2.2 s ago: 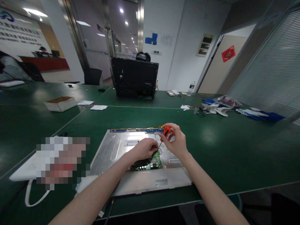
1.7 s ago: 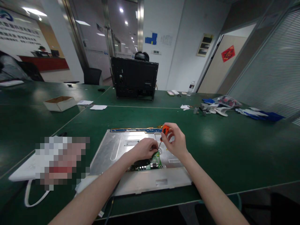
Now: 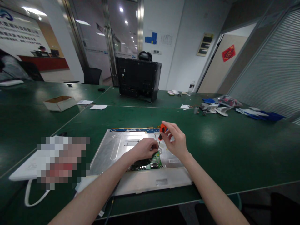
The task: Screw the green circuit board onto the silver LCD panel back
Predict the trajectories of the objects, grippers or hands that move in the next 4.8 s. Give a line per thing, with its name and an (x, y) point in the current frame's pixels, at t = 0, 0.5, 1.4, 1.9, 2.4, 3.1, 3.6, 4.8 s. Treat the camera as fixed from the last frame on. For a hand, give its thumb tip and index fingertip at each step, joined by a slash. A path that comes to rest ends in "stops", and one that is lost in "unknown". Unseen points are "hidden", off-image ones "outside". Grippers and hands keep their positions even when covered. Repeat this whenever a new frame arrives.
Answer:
right hand: (164, 134)/(162, 123) (161, 135)/(165, 126) (162, 134)/(165, 125) (161, 136)/(165, 126) (164, 134)/(163, 124) (162, 134)/(162, 124) (164, 134)/(165, 124) (161, 136)/(167, 127)

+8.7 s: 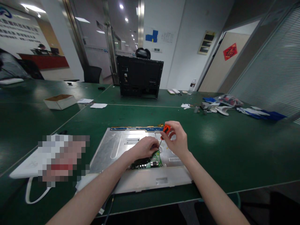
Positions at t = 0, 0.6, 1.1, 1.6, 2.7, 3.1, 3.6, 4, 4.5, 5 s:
left hand: (157, 149)/(157, 150) (157, 149)/(157, 150) (158, 149)/(157, 151) (158, 149)/(157, 150) (157, 149)/(158, 150) (157, 149)/(158, 150) (157, 149)/(158, 150) (156, 149)/(157, 150) (156, 149)/(157, 150) (147, 132)/(148, 133)

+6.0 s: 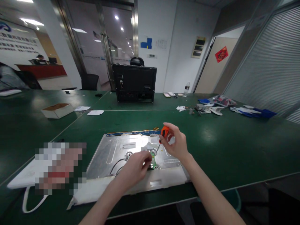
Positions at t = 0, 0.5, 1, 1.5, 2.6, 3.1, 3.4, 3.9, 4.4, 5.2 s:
orange-handled screwdriver: (164, 134) (171, 145) (169, 147) (167, 145) (165, 150) (164, 150) stops
left hand: (147, 162)/(151, 164) (154, 166)/(157, 168) (154, 168)/(157, 169) (154, 167)/(157, 169) (154, 167)/(156, 168) (153, 167)/(156, 168) (154, 167)/(156, 168) (153, 168)/(156, 169) (153, 176)/(156, 178) (170, 203)/(165, 180)
right hand: (161, 137)/(164, 125) (169, 148)/(172, 135) (166, 150)/(168, 136) (164, 148)/(167, 135) (162, 154)/(165, 140) (161, 154)/(163, 141) (161, 154)/(163, 141) (159, 152)/(163, 139) (160, 153)/(163, 139) (159, 153)/(161, 140)

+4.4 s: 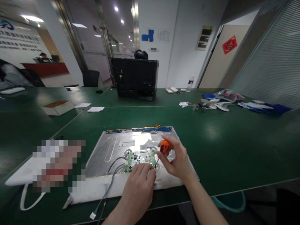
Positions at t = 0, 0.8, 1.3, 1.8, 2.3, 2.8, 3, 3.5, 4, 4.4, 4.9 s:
left hand: (152, 177)/(156, 179) (171, 204)/(166, 180) (161, 195)/(167, 178) (157, 194)/(165, 178) (161, 193)/(161, 175) stops

